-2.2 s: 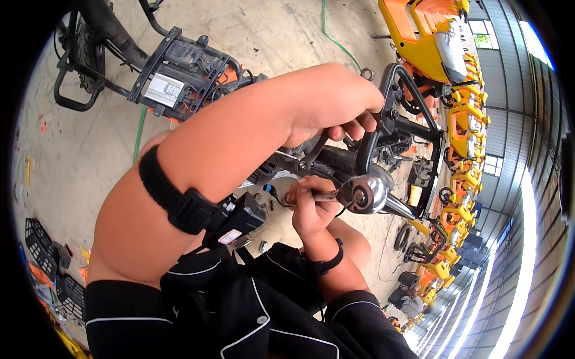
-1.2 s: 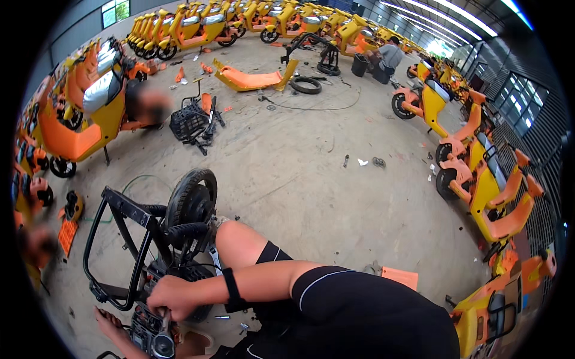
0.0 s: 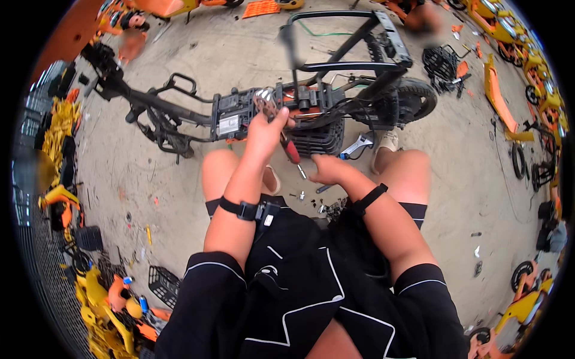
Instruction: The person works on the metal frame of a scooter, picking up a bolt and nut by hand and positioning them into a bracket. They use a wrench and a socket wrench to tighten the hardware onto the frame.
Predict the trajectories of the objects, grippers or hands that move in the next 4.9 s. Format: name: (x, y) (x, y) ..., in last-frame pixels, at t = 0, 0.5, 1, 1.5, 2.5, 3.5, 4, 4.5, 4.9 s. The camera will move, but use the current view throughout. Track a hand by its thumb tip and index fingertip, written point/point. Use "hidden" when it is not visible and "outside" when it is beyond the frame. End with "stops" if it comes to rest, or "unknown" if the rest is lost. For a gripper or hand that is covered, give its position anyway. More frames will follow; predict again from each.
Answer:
chrome ratchet wrench with red and black handle: (277, 126) (268, 99) (273, 96) (271, 104) (328, 73) (338, 64) (335, 68) (330, 67) (329, 67)
dark steel ring spanner: hidden hidden hidden hidden (251, 75) (256, 38) (259, 41) (253, 41) (260, 40)
left hand: (285, 109)/(287, 116) (269, 81)/(273, 86) (280, 85)/(280, 91) (277, 86)/(278, 94) (255, 73)/(259, 63) (247, 33)/(237, 28) (256, 38)/(242, 31) (242, 35)/(236, 30) (259, 41)/(242, 30)
right hand: (309, 181)/(315, 168) (324, 225)/(324, 225) (324, 227)/(315, 225) (318, 173)/(317, 169) (313, 105)/(311, 98) (314, 93)/(312, 86) (314, 96)/(312, 92) (310, 97)/(308, 92) (309, 96)/(308, 91)

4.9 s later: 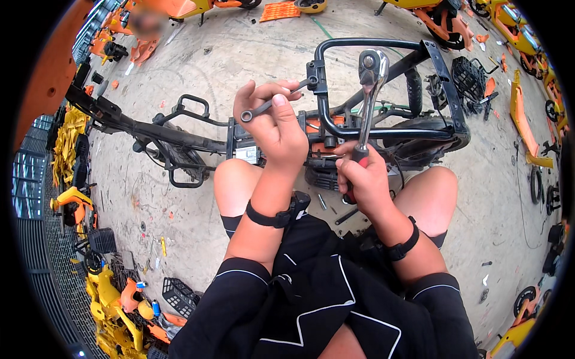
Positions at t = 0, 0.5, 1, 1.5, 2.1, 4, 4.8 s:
chrome ratchet wrench with red and black handle: (366, 125) (365, 125) (364, 126) (360, 129) (358, 128) (371, 149) (365, 130)
dark steel ring spanner: (279, 97) (283, 103) (302, 113) (303, 119) (300, 123) (306, 116) (300, 114)
left hand: (278, 97)/(254, 81) (291, 105)/(280, 94) (320, 116)/(318, 108) (322, 118)/(320, 106) (318, 121)/(316, 113) (328, 89)/(326, 85) (324, 86)/(325, 83)
right hand: (340, 163)/(338, 153) (340, 164)/(338, 155) (339, 165)/(337, 155) (336, 166)/(334, 158) (334, 165)/(332, 157) (321, 171)/(318, 167) (327, 160)/(321, 159)

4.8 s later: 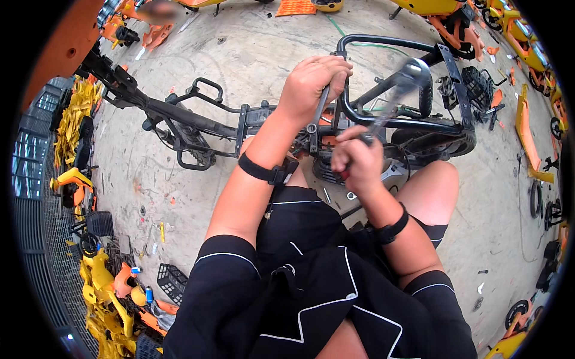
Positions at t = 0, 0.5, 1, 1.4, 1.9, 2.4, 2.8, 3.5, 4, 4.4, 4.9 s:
chrome ratchet wrench with red and black handle: (383, 120) (406, 131) (430, 150) (404, 131) (417, 146) (395, 150) (410, 125) (360, 131) (383, 133) (379, 128) (387, 126)
dark steel ring spanner: (323, 99) (322, 98) (320, 98) (318, 97) (315, 97) (318, 97) (311, 97) (313, 100) (311, 101) (320, 106) (311, 102)
left hand: (348, 74)/(348, 72) (346, 74)/(348, 73) (347, 73)/(350, 70) (347, 73)/(349, 72) (345, 72)/(346, 70) (345, 70)/(349, 70) (341, 73)/(344, 70) (338, 102)/(329, 79) (329, 99)/(330, 81) (334, 99)/(336, 84) (331, 93)/(330, 84)
right hand: (344, 146)/(339, 144) (359, 149)/(354, 145) (372, 157)/(368, 153) (357, 148)/(351, 143) (357, 153)/(353, 149) (335, 153)/(329, 151) (361, 151)/(355, 150) (337, 162)/(333, 158) (343, 155)/(340, 153) (341, 154)/(338, 151) (347, 151)/(345, 147)

